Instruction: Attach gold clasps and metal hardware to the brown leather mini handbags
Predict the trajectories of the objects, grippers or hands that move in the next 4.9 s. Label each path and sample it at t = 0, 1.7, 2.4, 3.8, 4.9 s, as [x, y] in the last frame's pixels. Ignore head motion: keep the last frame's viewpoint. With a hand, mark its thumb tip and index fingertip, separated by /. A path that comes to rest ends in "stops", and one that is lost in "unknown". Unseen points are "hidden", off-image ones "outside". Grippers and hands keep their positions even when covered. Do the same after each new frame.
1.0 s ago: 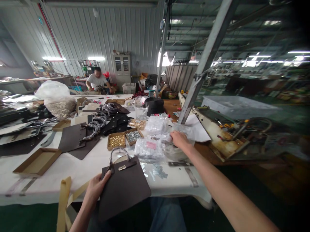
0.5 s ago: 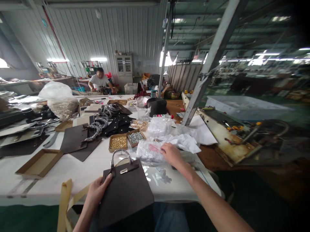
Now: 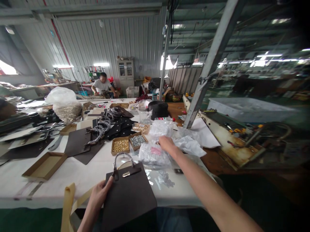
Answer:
brown leather handbag panel with handle: [128, 193] [122, 195] stops
left hand: [114, 176]/[110, 189] outside outside outside outside
right hand: [159, 144]/[161, 144] outside outside outside outside

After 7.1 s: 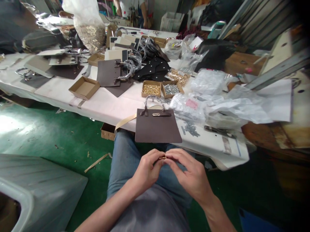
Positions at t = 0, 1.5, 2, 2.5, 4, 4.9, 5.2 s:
small gold clasp: [163, 157] hidden hidden [174, 160] [167, 158] [165, 159] [165, 161]
right hand: [169, 161]/[167, 158] [176, 173]/[175, 173] unknown

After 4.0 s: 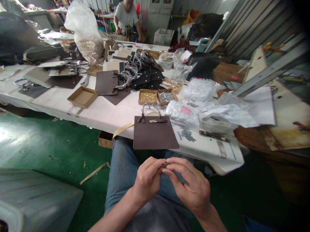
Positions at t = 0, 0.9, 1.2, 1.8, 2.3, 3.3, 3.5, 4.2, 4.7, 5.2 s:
left hand: [162, 168]/[168, 162] [165, 170]/[168, 168] [167, 172]/[169, 169] [160, 168]/[164, 162] [163, 168]/[161, 165] [167, 171]/[165, 169] [166, 171]/[166, 170] [164, 169]/[163, 169] [164, 168]/[164, 169] [161, 164]/[165, 163]
right hand: [168, 170]/[167, 169] [170, 167]/[167, 164] [171, 169]/[166, 165] [166, 170]/[165, 167] [164, 168]/[159, 161] [172, 173]/[166, 166] [173, 174]/[166, 167] [171, 173]/[164, 166] [172, 172]/[164, 166] [164, 163]/[163, 166]

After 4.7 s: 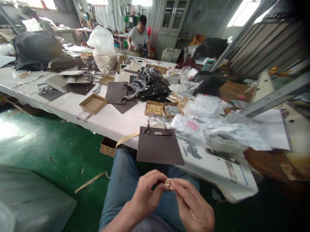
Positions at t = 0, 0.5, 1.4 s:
left hand: [169, 186]/[169, 187] [165, 181]/[170, 180] [156, 140]/[157, 130]
right hand: [178, 191]/[170, 183] [170, 180]/[168, 183] [166, 135]/[166, 136]

